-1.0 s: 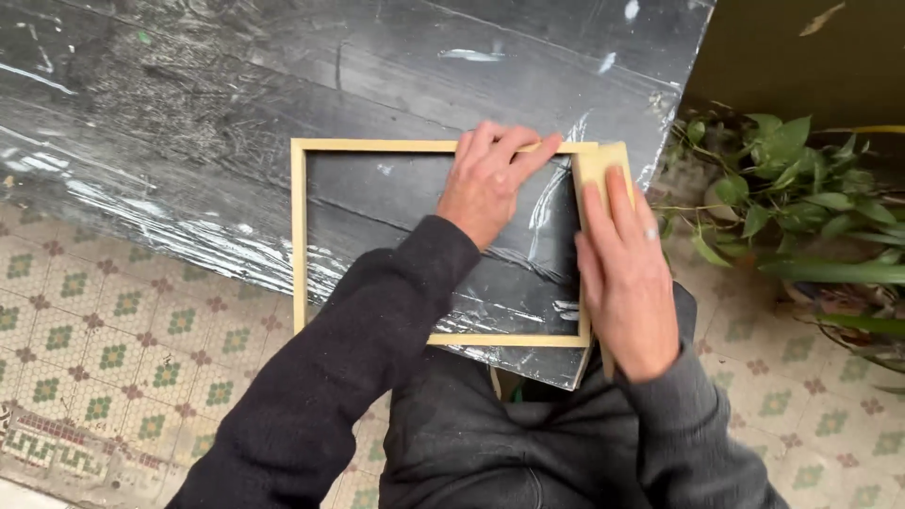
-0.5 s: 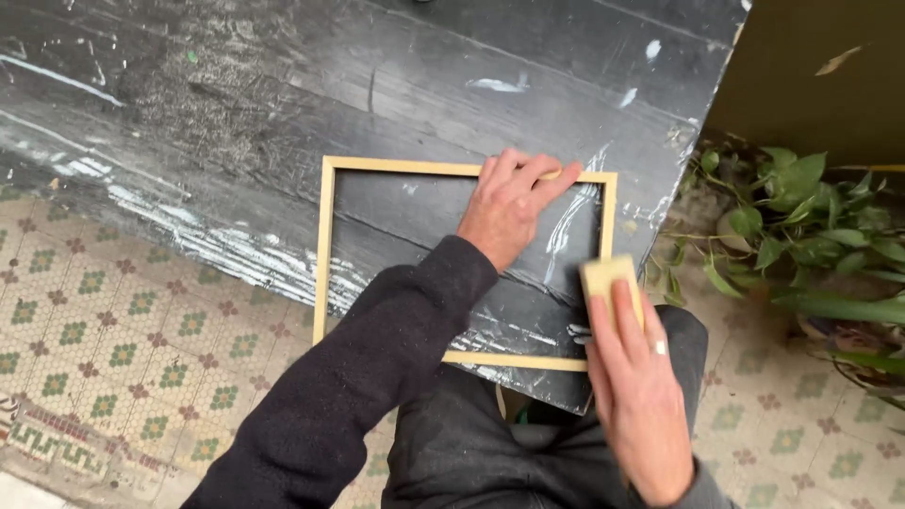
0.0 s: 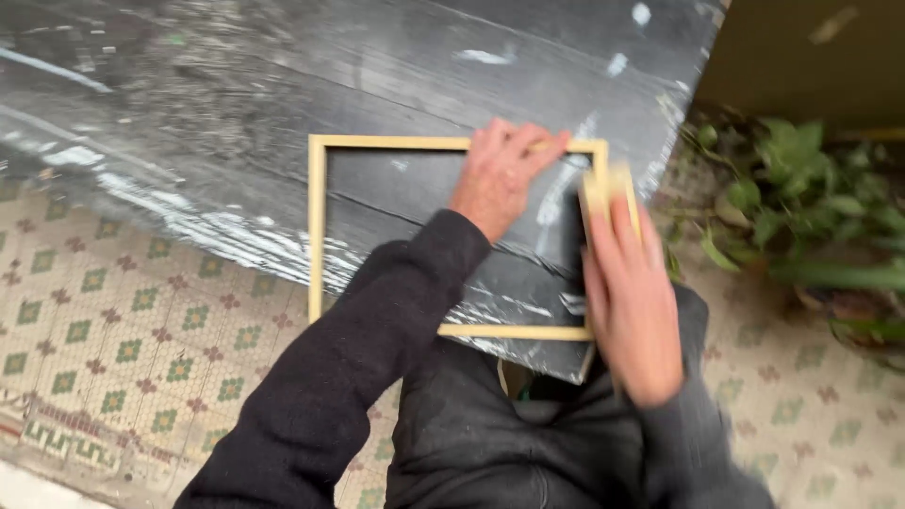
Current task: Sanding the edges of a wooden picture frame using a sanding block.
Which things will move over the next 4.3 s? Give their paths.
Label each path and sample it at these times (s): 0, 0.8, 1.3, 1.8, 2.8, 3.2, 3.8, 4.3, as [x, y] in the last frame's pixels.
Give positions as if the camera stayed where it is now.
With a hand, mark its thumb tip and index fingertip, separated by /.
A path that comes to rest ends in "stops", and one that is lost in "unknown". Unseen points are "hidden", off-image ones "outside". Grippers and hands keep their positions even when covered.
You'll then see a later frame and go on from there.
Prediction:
light wooden picture frame: [455, 238] [451, 237] [459, 240] [475, 248] [516, 228] [613, 294] [588, 277] [596, 268]
wooden sanding block: [617, 254] [616, 236] [618, 322] [786, 338] [673, 380] [570, 308] [554, 305] [532, 319]
left hand: [524, 175]/[568, 142] [529, 169]/[565, 136] [520, 168]/[567, 140] [446, 266]/[447, 242] [447, 334]/[421, 298] [509, 375]/[468, 327] [482, 340]/[463, 315] [477, 315]/[461, 296]
right hand: [591, 259]/[598, 201] [592, 240]/[601, 184] [592, 325]/[593, 272] [812, 313]/[826, 268] [652, 380]/[674, 332] [547, 322]/[537, 279] [548, 336]/[530, 293] [531, 354]/[511, 316]

